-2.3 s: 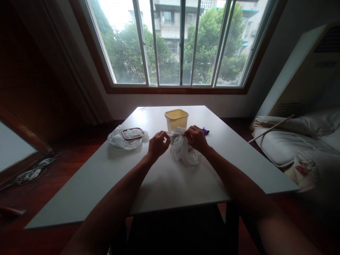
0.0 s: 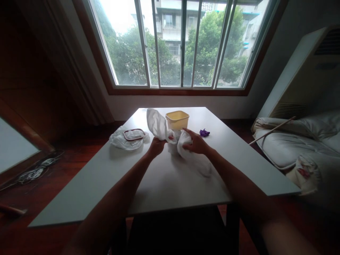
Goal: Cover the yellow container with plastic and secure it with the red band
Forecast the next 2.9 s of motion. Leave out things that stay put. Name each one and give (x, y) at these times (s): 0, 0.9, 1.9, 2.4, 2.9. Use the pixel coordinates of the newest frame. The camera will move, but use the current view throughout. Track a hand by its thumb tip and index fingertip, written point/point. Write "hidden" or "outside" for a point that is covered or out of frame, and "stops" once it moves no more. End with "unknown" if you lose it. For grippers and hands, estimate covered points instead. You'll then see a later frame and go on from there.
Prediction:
white translucent plastic bag: (175, 140) (174, 95) (166, 121) (172, 114) (183, 111)
left hand: (169, 140)/(170, 140) (162, 135)/(163, 132) (162, 133)/(159, 125) (165, 126)/(159, 113) (164, 107)/(164, 107)
right hand: (184, 146)/(182, 129) (181, 86)/(181, 87) (176, 112)/(173, 109) (182, 108)/(181, 107) (195, 108)/(191, 102)

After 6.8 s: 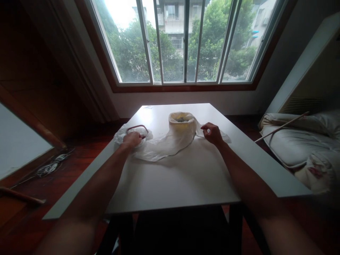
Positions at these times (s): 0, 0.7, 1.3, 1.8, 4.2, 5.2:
white translucent plastic bag: (173, 139) (174, 137) (174, 137) (174, 137) (146, 124) (144, 122)
yellow container: (182, 127) (182, 127) (182, 127) (182, 127) (136, 114) (137, 116)
red rectangular band: (137, 132) (178, 105) (181, 112) (181, 115) (135, 108) (136, 108)
left hand: (143, 137)/(139, 140) (169, 113)/(172, 114) (168, 112)/(172, 113) (171, 117)/(173, 117) (147, 115)/(141, 114) (173, 138)/(169, 132)
right hand: (205, 130)/(201, 129) (192, 104)/(191, 100) (189, 110)/(190, 115) (188, 114)/(186, 110) (151, 143)/(154, 134) (188, 141)/(190, 134)

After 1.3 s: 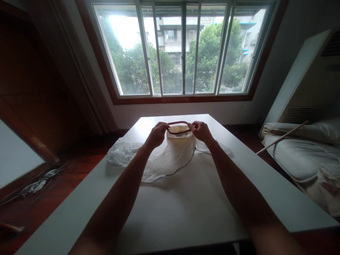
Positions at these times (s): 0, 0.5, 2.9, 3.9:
white translucent plastic bag: (173, 154) (173, 154) (144, 139) (141, 137)
yellow container: (180, 142) (180, 142) (133, 129) (134, 131)
red rectangular band: (179, 127) (180, 130) (132, 123) (133, 123)
left hand: (166, 127)/(170, 128) (170, 132)/(172, 131) (145, 129)/(138, 128) (172, 154)/(168, 147)
right hand: (188, 125)/(190, 129) (187, 128)/(185, 124) (148, 160)/(152, 149) (189, 157)/(190, 149)

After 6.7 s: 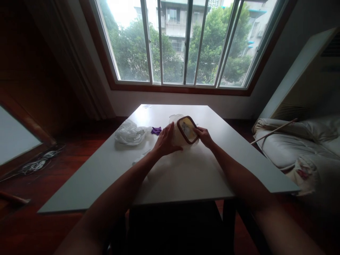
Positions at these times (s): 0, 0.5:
red rectangular band: (188, 130) (183, 125)
left hand: (181, 149)/(173, 122) (178, 142)/(168, 120)
right hand: (193, 129)/(191, 131) (185, 136)/(184, 137)

